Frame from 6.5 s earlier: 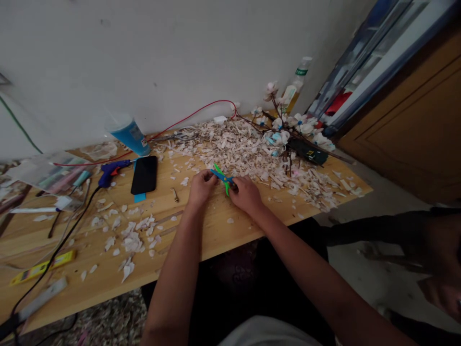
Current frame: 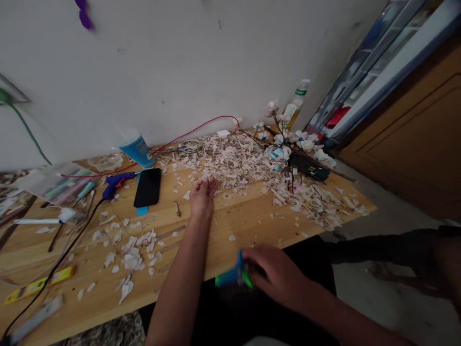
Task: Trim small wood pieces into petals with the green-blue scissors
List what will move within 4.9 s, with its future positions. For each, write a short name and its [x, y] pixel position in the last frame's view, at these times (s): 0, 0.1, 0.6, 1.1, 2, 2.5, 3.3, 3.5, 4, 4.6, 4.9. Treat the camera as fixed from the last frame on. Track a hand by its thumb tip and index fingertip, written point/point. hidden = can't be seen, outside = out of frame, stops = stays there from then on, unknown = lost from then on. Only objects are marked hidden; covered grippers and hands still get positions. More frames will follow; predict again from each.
green-blue scissors: hidden [231, 213] [224, 190] stops
small pale wood piece: [205, 177] [205, 177] [204, 181] [211, 182] stops
left hand: [209, 179]/[206, 180] [207, 178]/[206, 181] [210, 179]/[208, 182] [220, 183]/[218, 185] stops

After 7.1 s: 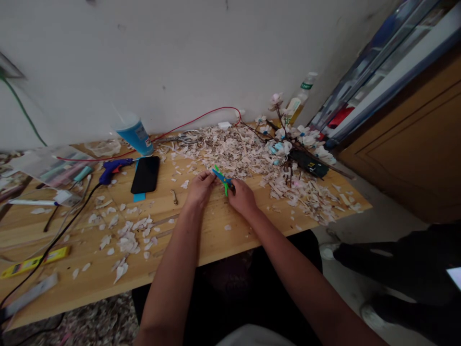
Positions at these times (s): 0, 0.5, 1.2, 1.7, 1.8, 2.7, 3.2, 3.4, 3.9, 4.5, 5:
green-blue scissors: [225, 181] [225, 181] [225, 180] [224, 189] [224, 190] [249, 175] [237, 173] [230, 174] [223, 179] stops
small pale wood piece: hidden hidden hidden hidden hidden [235, 179] [219, 174] [215, 172] stops
left hand: [217, 174]/[215, 176] [217, 178]/[216, 180] [200, 164]/[212, 169] [204, 167]/[223, 166] [205, 166]/[224, 166] [238, 182]/[233, 176] [223, 172]/[219, 173] [216, 171]/[212, 171] stops
right hand: [230, 190]/[229, 187] [230, 190]/[229, 188] [228, 190]/[227, 186] [230, 192]/[221, 184] [230, 192]/[221, 185] [241, 176]/[248, 170] [232, 181]/[236, 178] [229, 185]/[231, 180] [224, 191]/[227, 189] stops

